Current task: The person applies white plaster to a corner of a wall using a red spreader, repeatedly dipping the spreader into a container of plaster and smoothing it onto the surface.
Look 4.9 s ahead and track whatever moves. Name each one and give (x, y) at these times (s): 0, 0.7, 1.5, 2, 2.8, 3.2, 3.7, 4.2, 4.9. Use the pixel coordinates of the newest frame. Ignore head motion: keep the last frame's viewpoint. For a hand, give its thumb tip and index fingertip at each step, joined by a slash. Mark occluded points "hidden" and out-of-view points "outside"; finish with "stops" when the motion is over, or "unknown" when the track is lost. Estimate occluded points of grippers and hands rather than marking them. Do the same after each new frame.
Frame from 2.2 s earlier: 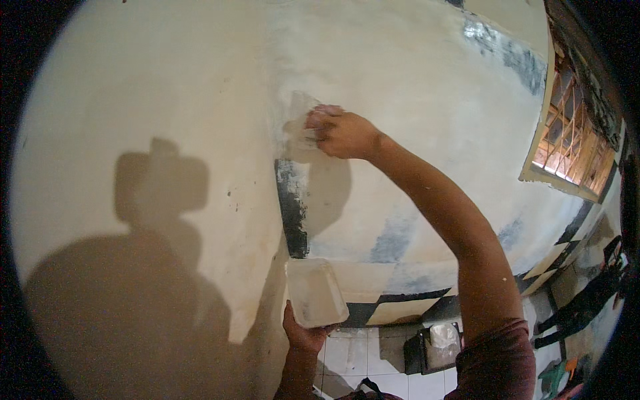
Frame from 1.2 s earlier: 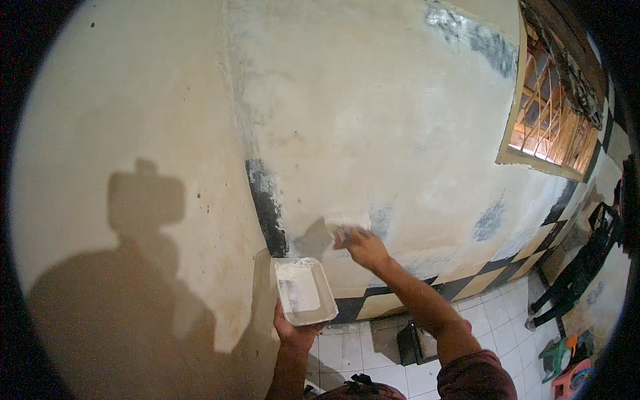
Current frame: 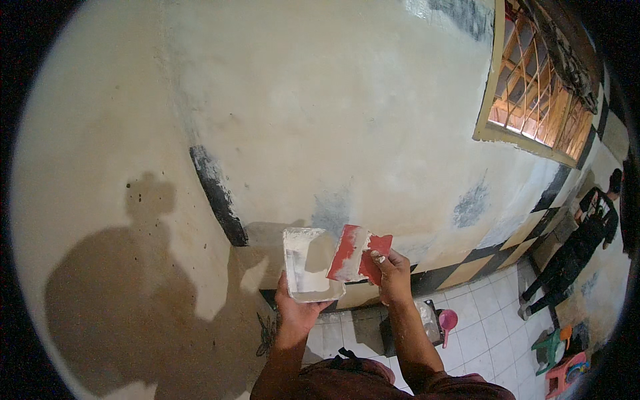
white plastic plaster tray: (312, 265) (393, 240) (411, 241) (419, 250) (426, 254) (424, 253) (422, 255) (416, 262) (418, 265)
red plaster spreader: (358, 255) (418, 238) (436, 237) (447, 244) (432, 255) (426, 253) (428, 248) (437, 249) (447, 244)
left hand: (284, 273)/(308, 261) (374, 247)/(389, 237) (398, 249)/(412, 239) (405, 259)/(419, 247) (408, 261)/(420, 249) (404, 258)/(416, 249) (402, 260)/(414, 253) (395, 268)/(411, 257) (393, 272)/(412, 261)
right hand: (377, 251)/(370, 249) (426, 233)/(419, 234) (445, 233)/(438, 234) (455, 239)/(449, 241) (443, 247)/(435, 252) (434, 249)/(428, 252) (436, 247)/(428, 245) (447, 246)/(440, 249) (459, 244)/(451, 248)

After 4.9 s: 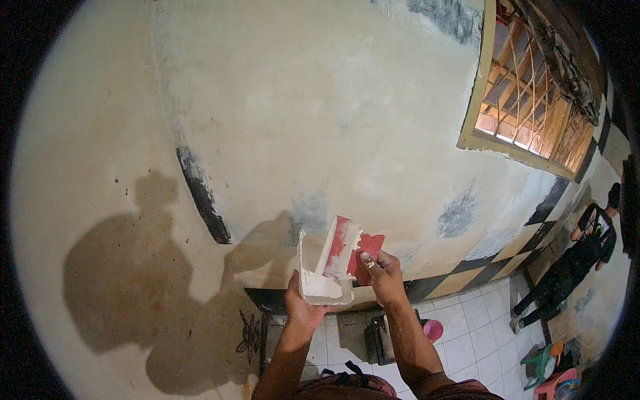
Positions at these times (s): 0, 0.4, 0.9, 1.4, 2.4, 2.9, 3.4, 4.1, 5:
white plastic plaster tray: (325, 269) (324, 271) (310, 272) (255, 273) (116, 263) (95, 255) (98, 248) (94, 239) (89, 232)
red plaster spreader: (350, 251) (346, 255) (334, 254) (270, 260) (78, 127) (79, 145) (86, 138) (92, 110) (68, 109)
left hand: (295, 272)/(320, 264) (294, 273)/(319, 267) (280, 275)/(305, 269) (230, 275)/(251, 269) (105, 265)/(118, 260) (87, 258)/(97, 251) (88, 252)/(99, 245) (84, 242)/(95, 236) (80, 235)/(90, 227)
right hand: (364, 253)/(358, 256) (359, 259)/(355, 268) (344, 261)/(340, 263) (282, 265)/(281, 267) (80, 136)/(78, 129) (85, 155)/(80, 152) (90, 153)/(87, 147) (93, 122)/(94, 117) (73, 115)/(73, 112)

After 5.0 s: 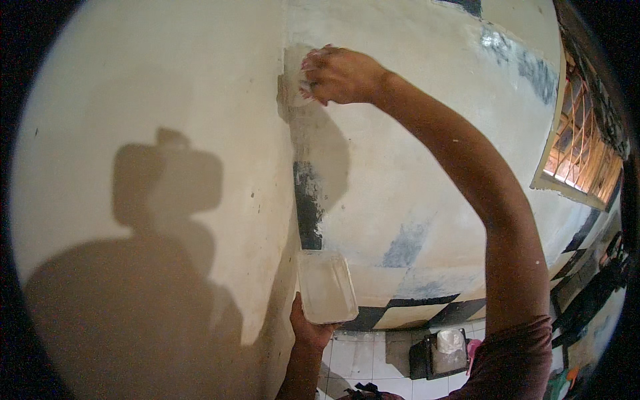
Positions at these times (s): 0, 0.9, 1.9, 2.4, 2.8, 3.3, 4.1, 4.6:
white plastic plaster tray: (327, 287) (313, 303) (314, 330) (298, 336) (301, 330) (312, 316) (317, 309) (328, 320)
red plaster spreader: (305, 75) (349, 102) (325, 213) (289, 135) (346, 124) (318, 95) (342, 108) (356, 98)
left hand: (298, 293)/(321, 278) (286, 309)/(310, 295) (283, 334)/(306, 319) (268, 342)/(294, 330) (272, 338)/(295, 323) (284, 322)/(307, 306) (290, 317)/(312, 303) (298, 328)/(322, 315)
right hand: (327, 94)/(321, 87) (337, 128)/(338, 110) (313, 237)/(311, 217) (307, 162)/(299, 154) (362, 152)/(356, 147) (345, 116)/(330, 107) (325, 136)/(331, 115) (349, 125)/(346, 109)

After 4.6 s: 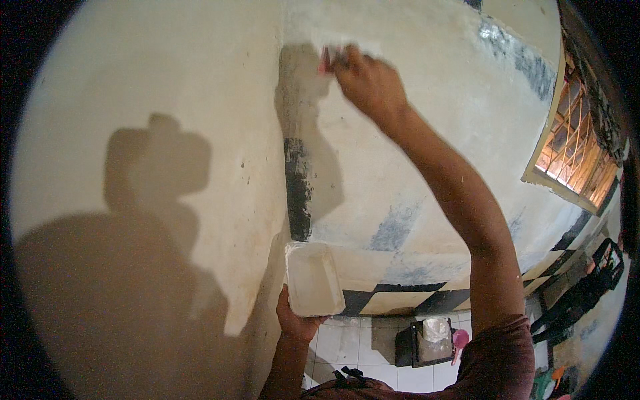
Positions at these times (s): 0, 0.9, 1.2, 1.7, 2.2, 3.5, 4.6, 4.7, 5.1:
white plastic plaster tray: (314, 279) (317, 278) (342, 270) (362, 273) (347, 272) (323, 252) (317, 253) (318, 256) (323, 265)
red plaster spreader: (345, 56) (342, 92) (362, 181) (419, 118) (349, 206) (360, 168) (352, 184) (360, 189) (323, 187)
left hand: (283, 286)/(308, 274) (288, 283)/(314, 272) (308, 276)/(331, 265) (337, 278)/(359, 265) (325, 276)/(345, 265) (301, 256)/(319, 246) (293, 259)/(313, 249) (294, 261)/(314, 251) (296, 272)/(317, 259)
right hand: (338, 80)/(335, 66) (336, 128)/(330, 117) (349, 202)/(344, 185) (409, 148)/(408, 131) (351, 231)/(346, 215) (369, 181)/(364, 170) (358, 191)/(365, 191) (365, 196)/(369, 193) (330, 193)/(332, 184)

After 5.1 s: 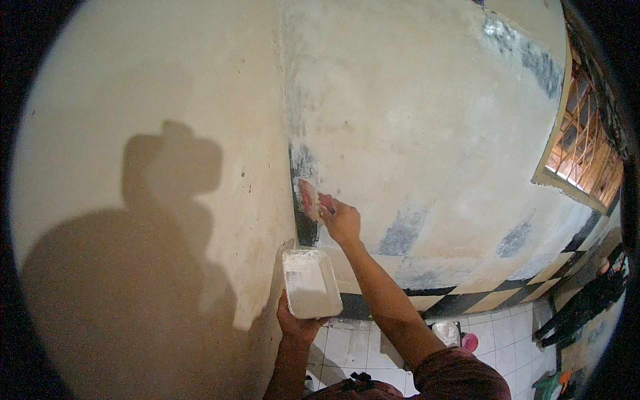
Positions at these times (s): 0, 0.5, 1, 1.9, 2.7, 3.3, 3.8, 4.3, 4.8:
white plastic plaster tray: (311, 284) (328, 286) (308, 306) (287, 294) (291, 295) (307, 291) (330, 285) (342, 277) (346, 273)
red plaster spreader: (313, 201) (394, 222) (309, 213) (310, 182) (343, 125) (364, 58) (373, 94) (483, 139) (336, 85)
left hand: (282, 290)/(305, 277) (300, 291)/(323, 279) (278, 311)/(303, 298) (260, 298)/(285, 287) (263, 300)/(291, 289) (277, 300)/(303, 285) (301, 291)/(327, 277) (314, 281)/(339, 268) (318, 278)/(343, 266)
right hand: (321, 207)/(323, 198) (399, 235)/(402, 226) (327, 244)/(317, 235) (326, 207)/(302, 195) (363, 158)/(359, 153) (391, 88)/(373, 79) (390, 130)/(381, 116) (486, 167)/(479, 150) (357, 115)/(359, 109)

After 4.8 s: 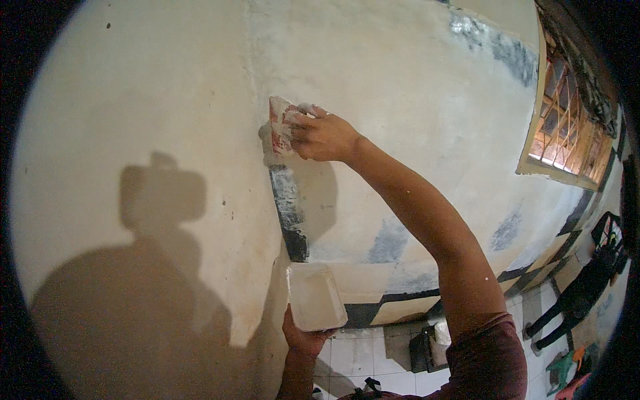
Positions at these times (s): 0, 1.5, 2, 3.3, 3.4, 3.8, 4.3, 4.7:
white plastic plaster tray: (316, 297) (293, 318) (297, 320) (292, 333) (295, 331) (306, 320) (313, 318) (330, 320)
red plaster spreader: (286, 125) (318, 215) (306, 79) (305, 280) (297, 262) (327, 276) (340, 251) (377, 279)
left hand: (290, 303)/(314, 291) (267, 323)/(290, 310) (272, 325)/(295, 311) (270, 339)/(289, 327) (272, 337)/(290, 325) (285, 326)/(301, 313) (294, 324)/(310, 311) (308, 324)/(326, 313)
right hand: (308, 151)/(310, 145) (327, 241)/(317, 228) (323, 97)/(314, 91) (306, 302)/(294, 289) (303, 285)/(290, 273) (330, 294)/(319, 284) (342, 267)/(335, 256) (381, 288)/(381, 285)

